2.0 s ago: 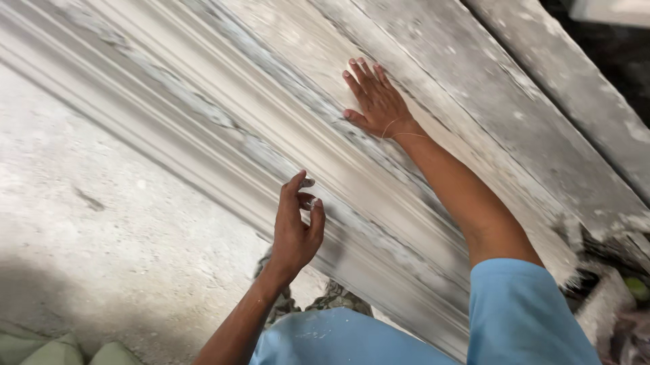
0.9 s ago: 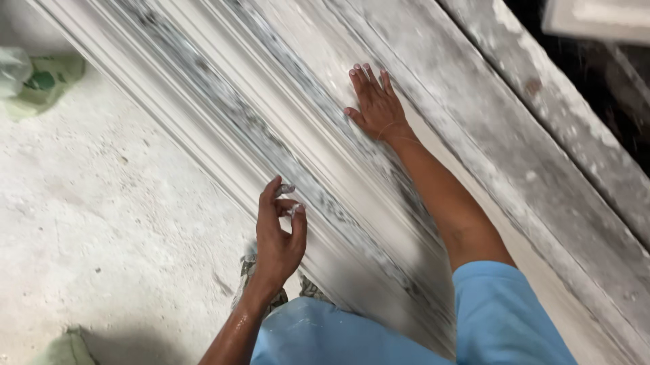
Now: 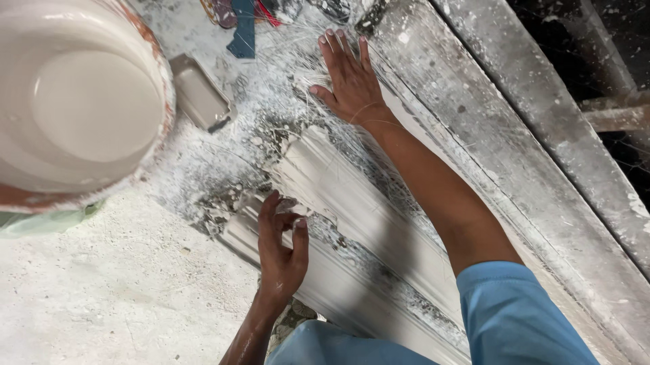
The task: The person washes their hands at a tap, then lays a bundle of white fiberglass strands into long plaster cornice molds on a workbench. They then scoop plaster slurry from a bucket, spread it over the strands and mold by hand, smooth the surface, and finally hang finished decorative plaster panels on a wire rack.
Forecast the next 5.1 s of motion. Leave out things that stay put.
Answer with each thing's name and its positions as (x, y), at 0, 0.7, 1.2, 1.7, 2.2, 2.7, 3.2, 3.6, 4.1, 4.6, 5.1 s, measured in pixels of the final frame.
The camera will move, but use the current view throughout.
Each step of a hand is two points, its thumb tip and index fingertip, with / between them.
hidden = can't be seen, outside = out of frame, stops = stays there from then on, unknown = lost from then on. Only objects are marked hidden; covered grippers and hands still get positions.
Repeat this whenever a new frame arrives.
bundle of white fiberglass strands: (437, 172) (437, 172) (437, 172) (450, 197) (433, 184) (439, 197) (451, 235) (481, 258) (539, 320) outside outside
left hand: (301, 222)/(276, 192) (291, 208)/(265, 175) (313, 189)/(292, 153) (351, 52)/(350, 45) (319, 68)/(319, 67) (310, 47)/(333, 61) (397, 131)/(422, 149) (448, 190)/(468, 204) (512, 255)/(524, 257) (559, 314)/(574, 317) (595, 364)/outside
right hand: (311, 87)/(323, 40) (332, 116)/(336, 77) (314, 95)/(323, 58) (340, 106)/(355, 85) (400, 93)/(378, 108) (399, 149)/(391, 148) (468, 238)/(467, 229) (508, 263)/(505, 259) (535, 329)/(530, 322) outside outside

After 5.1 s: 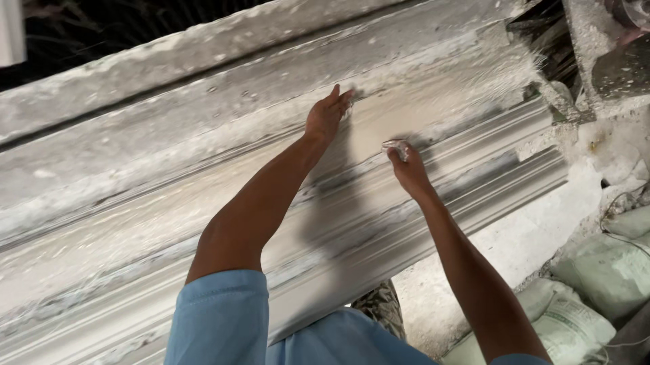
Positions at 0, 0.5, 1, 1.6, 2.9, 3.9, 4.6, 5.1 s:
bundle of white fiberglass strands: (366, 132) (367, 134) (369, 125) (351, 136) (343, 127) (338, 121) (330, 124) (320, 125)
left hand: (327, 127)/(349, 106) (367, 106)/(383, 92) (390, 92)/(402, 83) (434, 78)/(449, 69) (461, 128)/(459, 118) (476, 87)/(471, 70) (457, 78)/(456, 78) (457, 90)/(445, 86)
right hand: (390, 147)/(387, 145) (489, 100)/(481, 100) (508, 82)/(500, 83) (496, 85)/(490, 85) (516, 46)/(510, 41) (475, 64)/(464, 71) (468, 78)/(459, 68) (459, 76)/(446, 70)

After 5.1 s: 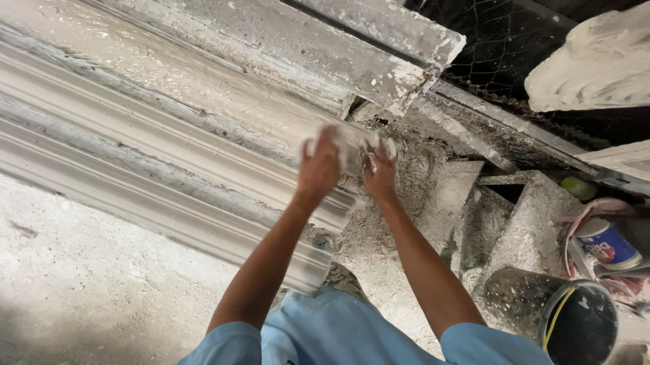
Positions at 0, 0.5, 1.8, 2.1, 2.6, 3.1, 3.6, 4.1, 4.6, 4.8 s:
left hand: (331, 151)/(329, 141) (361, 168)/(353, 158) (334, 174)/(320, 160) (299, 156)/(290, 150) (294, 164)/(287, 156) (290, 154)/(274, 147) (260, 132)/(240, 125) (208, 97)/(204, 109) (218, 125)/(216, 118) (199, 114)/(191, 108)
right hand: (366, 157)/(363, 146) (370, 159)/(369, 152) (325, 159)/(315, 128) (291, 140)/(277, 111) (316, 155)/(319, 119) (288, 147)/(282, 114) (246, 122)/(236, 89) (216, 99)/(195, 68) (248, 120)/(241, 83) (222, 109)/(214, 75)

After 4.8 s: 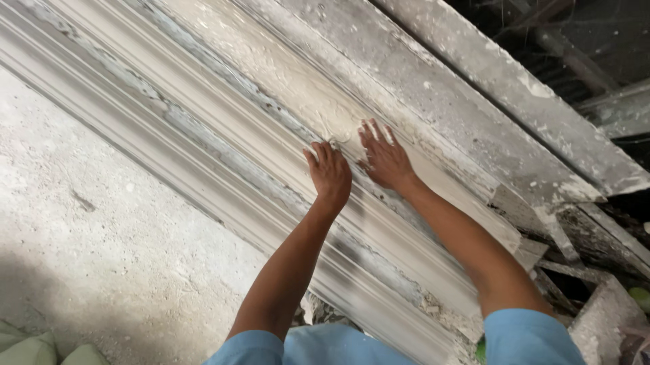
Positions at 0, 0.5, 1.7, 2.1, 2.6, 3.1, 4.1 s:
left hand: (338, 162)/(330, 154) (264, 92)/(258, 85) (171, 23)/(164, 14) outside outside outside outside
right hand: (359, 162)/(362, 129) (268, 84)/(262, 48) (178, 12)/outside outside outside outside outside

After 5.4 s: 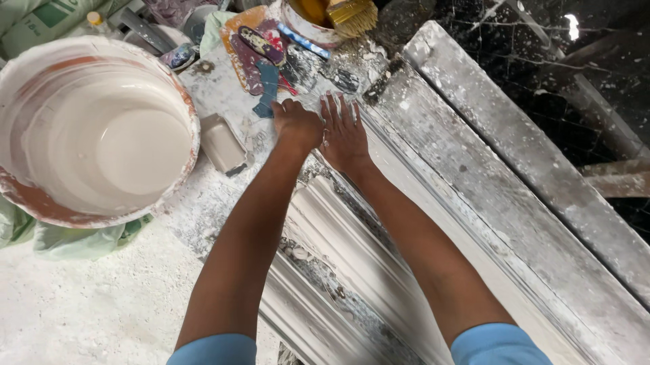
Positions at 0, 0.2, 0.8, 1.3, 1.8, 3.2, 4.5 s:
left hand: (322, 136)/(307, 122) (317, 86)/(303, 81) (359, 119)/(350, 101) (447, 272)/(445, 255) outside outside outside
right hand: (318, 138)/(325, 100) (319, 131)/(335, 97) (350, 153)/(370, 129) (445, 251)/(464, 230) (548, 352)/(563, 331) outside outside

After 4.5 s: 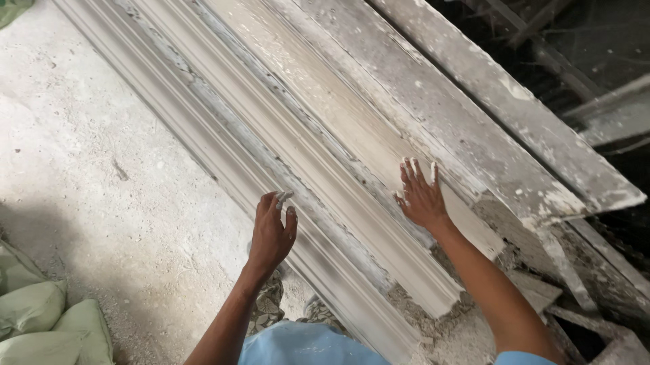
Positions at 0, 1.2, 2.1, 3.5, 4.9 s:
left hand: (291, 209)/(286, 194) (45, 7)/outside outside outside outside
right hand: (396, 193)/(403, 164) outside outside outside outside

